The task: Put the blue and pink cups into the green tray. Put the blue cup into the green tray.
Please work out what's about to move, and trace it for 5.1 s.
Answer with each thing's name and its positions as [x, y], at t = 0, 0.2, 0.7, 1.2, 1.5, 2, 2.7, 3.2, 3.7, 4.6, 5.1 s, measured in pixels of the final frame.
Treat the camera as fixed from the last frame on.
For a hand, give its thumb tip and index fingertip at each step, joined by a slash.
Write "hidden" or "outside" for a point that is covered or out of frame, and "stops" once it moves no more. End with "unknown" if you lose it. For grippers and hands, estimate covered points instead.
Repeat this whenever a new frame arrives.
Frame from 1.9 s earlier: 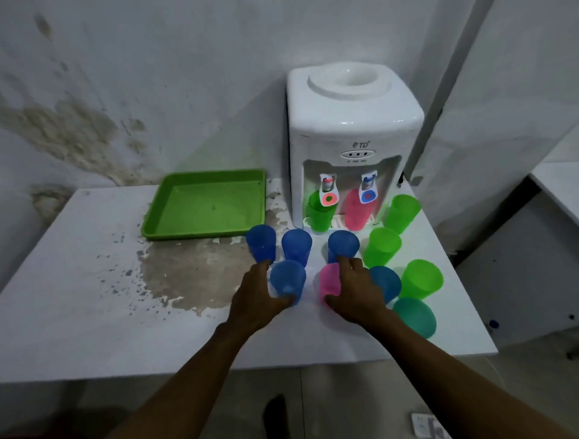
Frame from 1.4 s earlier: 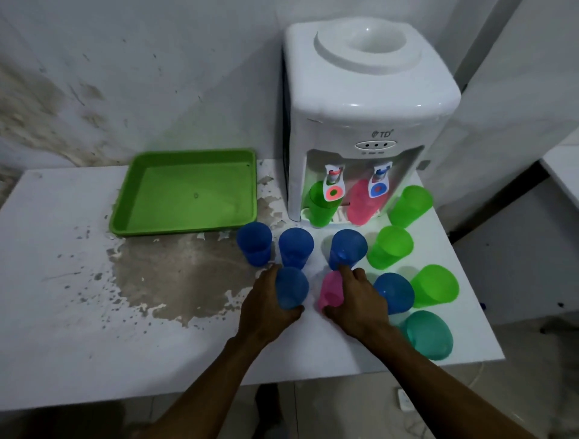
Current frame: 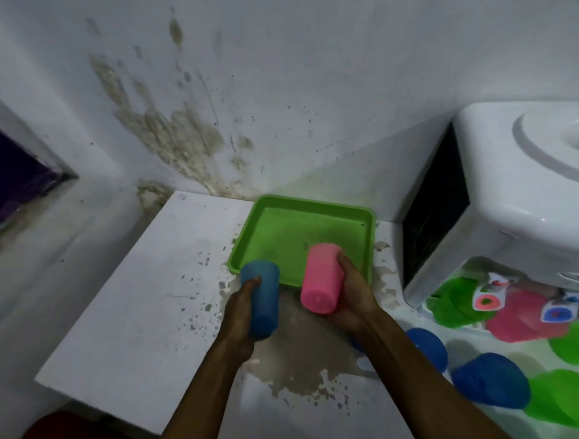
light blue plastic cup: [261, 297] [253, 268] [257, 215] [269, 206] [273, 204] [270, 209] stops
pink plastic cup: [322, 278] [304, 259] [297, 217] [291, 209] [293, 209] stops
dark blue plastic cup: [357, 345] [357, 345] [357, 345] [357, 345] [357, 345] [357, 345] [357, 345] [374, 332] [331, 298] [294, 255] [298, 254]
dark blue plastic cup: [427, 348] [427, 348] [427, 348] [427, 348] [427, 348] [427, 348] [427, 348] [413, 351] [383, 314] [328, 221] [321, 214]
left hand: [259, 281]/[258, 289] [255, 261]/[256, 264] [260, 216]/[242, 208] [275, 212]/[261, 192] [275, 211]/[266, 189] [276, 217]/[251, 184] [351, 309]/[346, 273] [378, 359]/[378, 302] [343, 280]/[323, 259] [302, 238]/[287, 240] [302, 243]/[294, 232]
right hand: [338, 251]/[318, 261] [308, 241]/[298, 249] [286, 216]/[306, 209] [280, 216]/[295, 192] [281, 216]/[296, 193] [287, 222]/[311, 194] [364, 294]/[373, 273] [389, 363]/[426, 322] [370, 313]/[394, 279] [322, 222]/[335, 210] [313, 222]/[325, 198]

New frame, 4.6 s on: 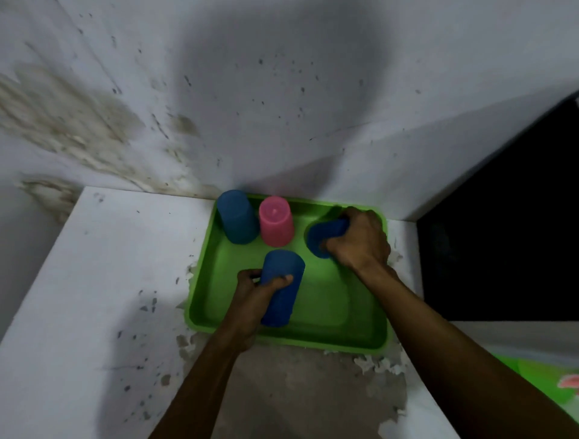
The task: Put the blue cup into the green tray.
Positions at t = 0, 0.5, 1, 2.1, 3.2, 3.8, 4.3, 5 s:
dark blue plastic cup: [280, 287] [286, 285] [297, 276] [232, 254] stops
dark blue plastic cup: [326, 236] [314, 223] stops
dark blue plastic cup: outside outside outside outside outside [485, 431] [329, 375] [211, 299]
dark blue plastic cup: outside outside outside outside outside outside outside [304, 307]
left hand: [295, 279]/[270, 273] [295, 283]/[279, 259] [304, 288]/[280, 264] [269, 282]/[224, 254] outside/[575, 421] outside/[495, 425] [350, 364]/[328, 345] [224, 309]/[200, 287]
right hand: [321, 245]/[336, 220] [305, 241]/[320, 202] [334, 264]/[356, 230] [359, 297]/[371, 271] outside outside outside/[470, 413] [300, 307]/[316, 296]

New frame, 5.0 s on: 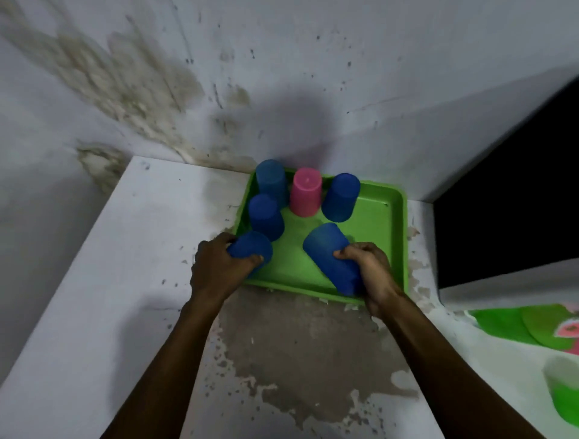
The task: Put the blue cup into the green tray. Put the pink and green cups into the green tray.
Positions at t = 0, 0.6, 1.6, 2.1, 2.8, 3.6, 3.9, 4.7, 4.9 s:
dark blue plastic cup: [333, 258] [299, 225] stops
green plastic cup: [518, 324] [518, 324] [518, 324] [518, 324] [516, 317] [484, 368] [427, 358] [306, 260] [299, 262]
pink plastic cup: outside outside outside outside outside outside [542, 365] [407, 323] [393, 298]
left hand: [264, 255]/[242, 238] [271, 261]/[246, 233] [290, 262]/[255, 220] [437, 343]/[435, 325] [574, 368]/[524, 299] [566, 392]/[502, 336] [479, 354]/[449, 338] [328, 285]/[293, 259] [326, 283]/[294, 254]
right hand: [331, 255]/[343, 251] [292, 234]/[312, 204] [331, 270]/[354, 238] [452, 362]/[476, 342] outside [570, 350]/outside [533, 364]/outside [406, 304]/[431, 296] [383, 297]/[416, 282]

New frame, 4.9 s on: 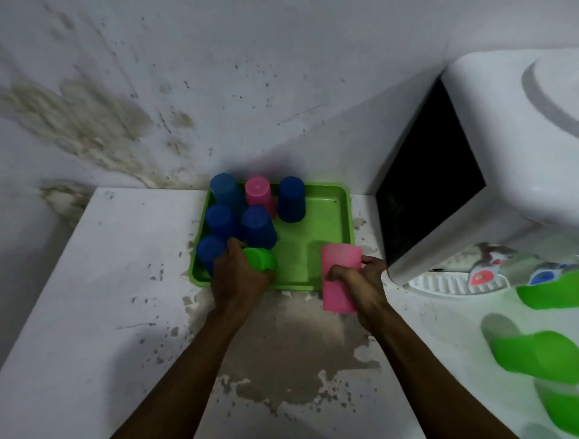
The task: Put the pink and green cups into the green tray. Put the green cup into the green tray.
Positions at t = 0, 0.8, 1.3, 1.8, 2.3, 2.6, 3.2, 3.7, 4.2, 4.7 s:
pink plastic cup: [340, 277] [291, 232] [295, 226] stops
green plastic cup: [537, 356] [537, 356] [537, 356] [537, 356] [537, 356] [537, 356] [521, 344] [417, 327] [316, 287] [306, 257]
green plastic cup: [562, 410] [562, 410] [562, 410] [562, 410] [562, 410] [562, 410] [548, 384] [477, 350] [374, 306] [348, 243]
left hand: [278, 272]/[247, 250] [266, 262]/[247, 242] [268, 266]/[242, 230] [314, 284]/[285, 241] [475, 369]/[478, 319] [554, 402]/[562, 341] [564, 387]/[554, 326] [464, 344]/[429, 300] [332, 271]/[328, 275] [310, 270]/[294, 235]
right hand: [328, 275]/[357, 260] [285, 234]/[301, 208] [285, 241]/[304, 208] [341, 277]/[353, 250] [473, 358]/[481, 345] outside outside [531, 358]/[542, 330] [386, 284]/[378, 284] [343, 234]/[360, 230]

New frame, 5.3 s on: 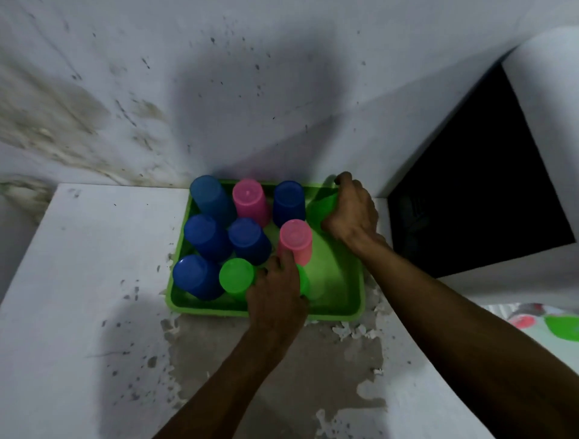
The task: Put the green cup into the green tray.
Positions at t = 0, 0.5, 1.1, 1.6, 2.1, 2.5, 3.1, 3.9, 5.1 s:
teal plastic cup: outside outside outside outside outside outside [514, 382] [479, 387] [270, 286]
green plastic cup: [564, 327] [564, 327] [564, 327] [564, 327] [564, 327] [564, 327] outside [559, 378] [334, 250]
left hand: [305, 295]/[285, 243] [306, 295]/[284, 244] [338, 321]/[306, 257] [475, 418]/[486, 374] outside outside outside outside/[530, 391] [277, 309]/[258, 282]
right hand: [327, 221]/[336, 186] [330, 219]/[331, 183] [353, 282]/[373, 242] [506, 408]/[519, 385] outside outside outside [575, 404]/outside [327, 268]/[352, 233]

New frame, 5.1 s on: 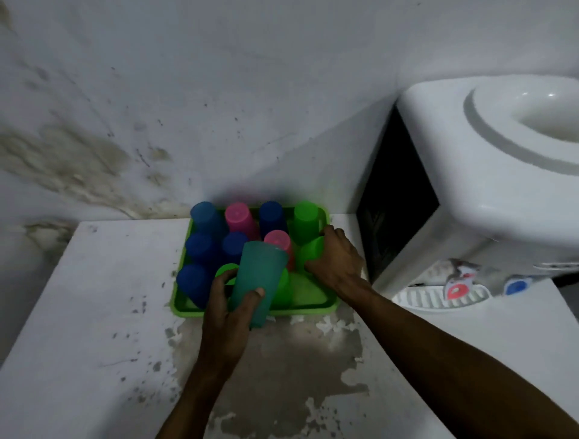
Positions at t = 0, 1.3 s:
teal plastic cup: [257, 281] [331, 277]
left hand: [259, 286]/[244, 267] [326, 290]/[311, 260]
right hand: [303, 265]/[322, 236] [355, 315]/[361, 289]

